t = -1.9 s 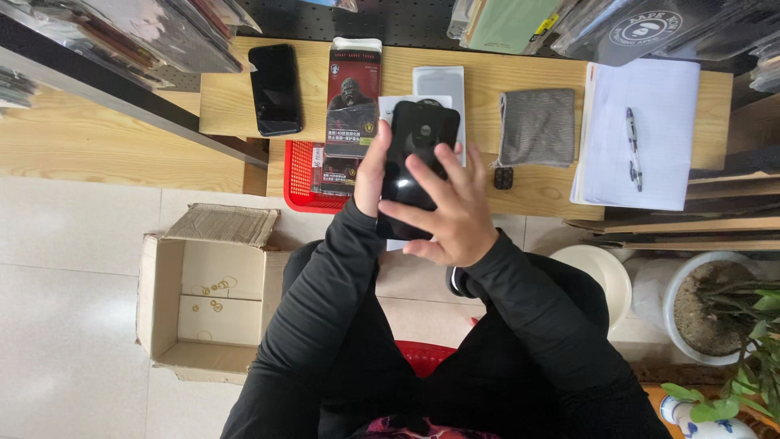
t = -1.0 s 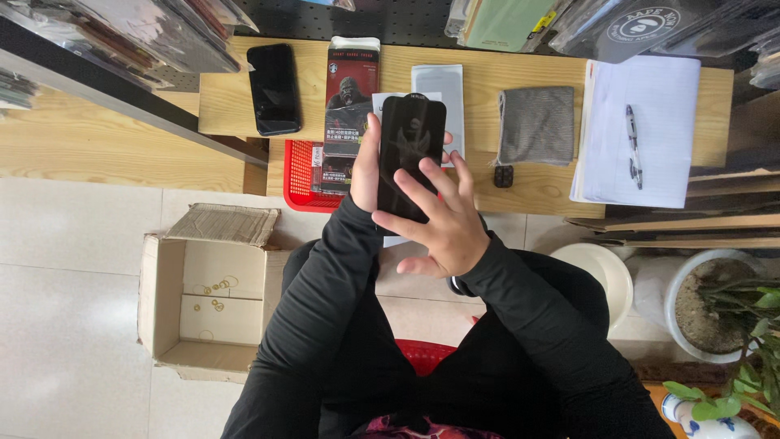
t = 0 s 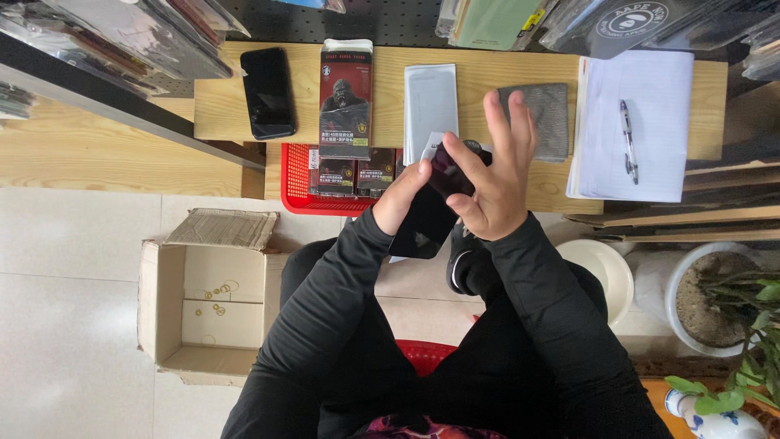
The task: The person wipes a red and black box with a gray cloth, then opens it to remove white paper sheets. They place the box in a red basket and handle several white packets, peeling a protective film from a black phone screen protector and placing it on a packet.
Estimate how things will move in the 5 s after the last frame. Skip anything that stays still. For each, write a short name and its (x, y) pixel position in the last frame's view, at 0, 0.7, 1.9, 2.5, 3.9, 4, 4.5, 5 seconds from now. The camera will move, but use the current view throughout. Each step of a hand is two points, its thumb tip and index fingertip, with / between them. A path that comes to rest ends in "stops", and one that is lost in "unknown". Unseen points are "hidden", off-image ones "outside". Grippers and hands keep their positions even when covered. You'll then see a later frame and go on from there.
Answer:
black glass screen protector: (439, 199) (432, 190) (368, 143) (375, 141) (391, 148) (399, 151) (401, 160) (439, 186)
white paper sleeve: (427, 195) (428, 189) (371, 147) (379, 154) (388, 166) (391, 170) (386, 175) (420, 194)
left hand: (432, 157)/(472, 154) (406, 137)/(454, 149) (327, 113)/(377, 89) (319, 114)/(340, 80) (345, 114)/(360, 87) (360, 114)/(376, 87) (379, 120)/(388, 90) (429, 165)/(444, 110)
right hand: (450, 207)/(443, 135) (467, 197)/(469, 120) (433, 268)/(408, 196) (416, 252)/(393, 196) (415, 269)/(396, 214) (423, 271)/(395, 212) (423, 291)/(393, 239) (459, 215)/(429, 169)

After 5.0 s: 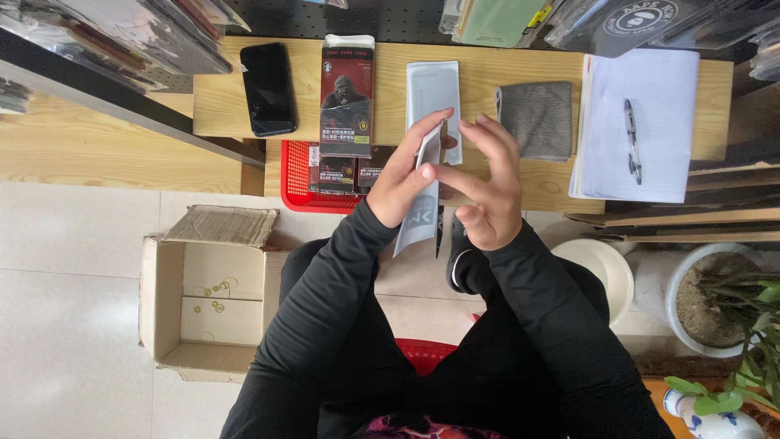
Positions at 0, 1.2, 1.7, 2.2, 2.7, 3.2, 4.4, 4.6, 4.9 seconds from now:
black glass screen protector: (441, 185) (493, 177) (486, 185) (482, 180) (476, 174) (435, 160) (425, 163) stops
white paper sleeve: (422, 193) (402, 166) (416, 171) (418, 174) (423, 165) (420, 182) (423, 189) stops
left hand: (432, 164)/(447, 108) (417, 139)/(387, 93) (428, 154)/(433, 106) (432, 152)/(438, 103) (449, 161)/(431, 109) (404, 143)/(451, 128) (399, 133)/(446, 127) (391, 129)/(454, 131) (390, 124)/(454, 127)
right hand: (462, 215)/(431, 168) (553, 129)/(493, 96) (544, 144)/(482, 111) (537, 129)/(478, 104) (510, 134)/(492, 96) (514, 131)/(491, 98) (460, 146)/(454, 153) (461, 138)/(455, 155) (469, 133)/(468, 161)

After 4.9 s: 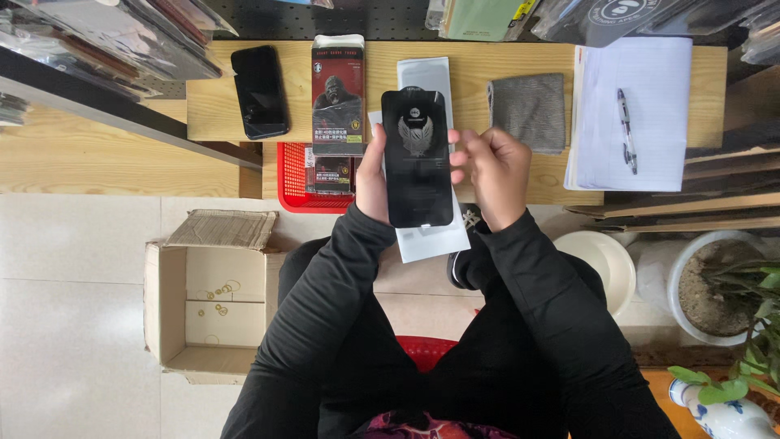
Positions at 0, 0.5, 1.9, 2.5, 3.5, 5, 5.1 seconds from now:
black glass screen protector: (417, 157) (456, 151) (524, 156) (527, 138) (530, 135) (418, 139) (417, 140)
white paper sleeve: (420, 185) (442, 156) (440, 164) (438, 169) (444, 177) (417, 182) (415, 180)
left hand: (379, 123)/(443, 124) (464, 174)/(458, 116) (438, 157)/(445, 147) (435, 157)/(445, 147) (444, 164)/(452, 157) (432, 146)/(421, 134) (425, 149)/(415, 135)
right hand: (459, 129)/(458, 157) (443, 161)/(472, 94) (599, 152)/(575, 86) (608, 119)/(575, 93) (607, 104)/(570, 98) (415, 181)/(433, 122) (411, 184)/(426, 128)

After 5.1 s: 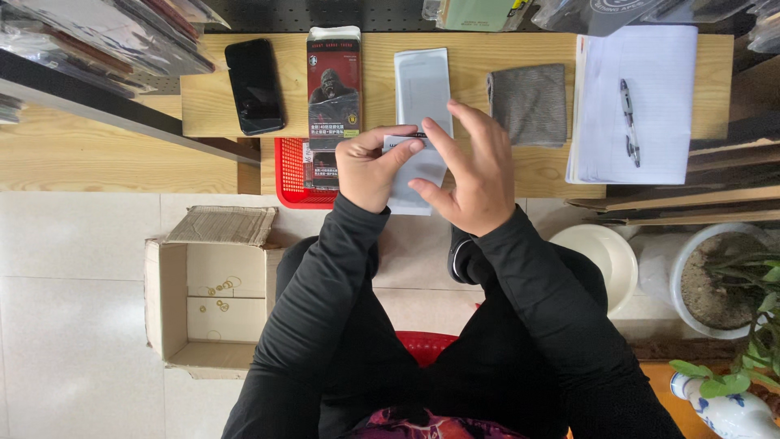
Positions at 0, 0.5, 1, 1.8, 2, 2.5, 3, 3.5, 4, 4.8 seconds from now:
white paper sleeve: (413, 176) (416, 182) (431, 173) (384, 147) (368, 136) (378, 120) (454, 166) (343, 112) (330, 97) (330, 92)
left hand: (423, 144)/(413, 129) (432, 144)/(421, 130) (446, 173)/(439, 144) (369, 100)/(374, 115) (330, 94)/(350, 104) (319, 93)/(342, 82) (446, 154)/(430, 157) (340, 104)/(313, 84) (363, 100)/(310, 76) (364, 102)/(322, 84)
right hand: (408, 180)/(423, 122) (425, 166)/(426, 133) (451, 145)/(452, 126) (399, 181)/(395, 140) (398, 183)/(389, 146) (413, 168)/(410, 167) (470, 117)/(458, 140) (493, 154)/(503, 165) (520, 200)/(519, 192) (434, 154)/(438, 140)

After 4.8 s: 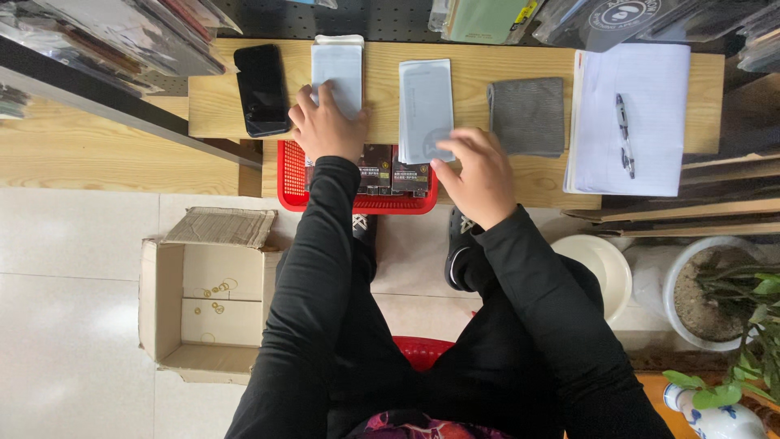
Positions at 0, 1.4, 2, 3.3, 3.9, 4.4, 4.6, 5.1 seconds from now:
white paper sleeve: (427, 111) (424, 112) (442, 102) (399, 170) (419, 156) (477, 214) stops
black glass screen protector: hidden hidden hidden hidden (428, 77) (500, 140) (502, 141) (506, 141)
left hand: (369, 108)/(328, 89) (414, 131)/(409, 123) (411, 126)/(424, 116) (353, 116)/(442, 114) (386, 121)/(473, 147) (444, 159)/(513, 171) (451, 166)/(519, 181) (454, 176)/(525, 200)
right hand: (436, 160)/(440, 146) (410, 172)/(424, 135) (421, 160)/(423, 126) (408, 206)/(408, 226) (429, 193)/(422, 194) (547, 151)/(476, 116) (552, 152)/(483, 109) (555, 146)/(499, 100)

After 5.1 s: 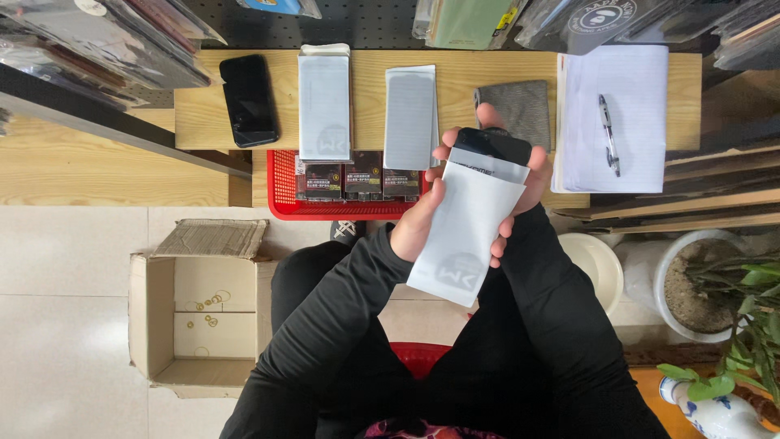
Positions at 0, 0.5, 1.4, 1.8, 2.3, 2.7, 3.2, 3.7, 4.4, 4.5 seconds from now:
white paper sleeve: (468, 227) (481, 245) (454, 223) (444, 219) (439, 219) (435, 196) (429, 182) (404, 169) (380, 157) (394, 164)
black glass screen protector: (492, 148) (544, 125) (470, 198) (451, 219) (445, 214) (441, 198) (429, 188) (408, 172) (382, 160) (397, 167)
left hand: (443, 184)/(514, 205) (476, 217)/(522, 246) (429, 167)/(467, 171) (414, 165)/(486, 183) (407, 164)/(483, 189) (403, 156)/(475, 169) (400, 151)/(450, 146) (364, 134)/(408, 117) (328, 112)/(405, 114) (342, 115)/(407, 114)
right hand: (540, 151)/(484, 107) (613, 96)/(562, 55) (529, 145)/(478, 117) (498, 187)/(450, 152) (484, 186)/(452, 145) (505, 163)/(470, 115) (462, 190)/(460, 122) (418, 228)/(396, 169) (396, 271)/(362, 222) (410, 250)/(379, 200)

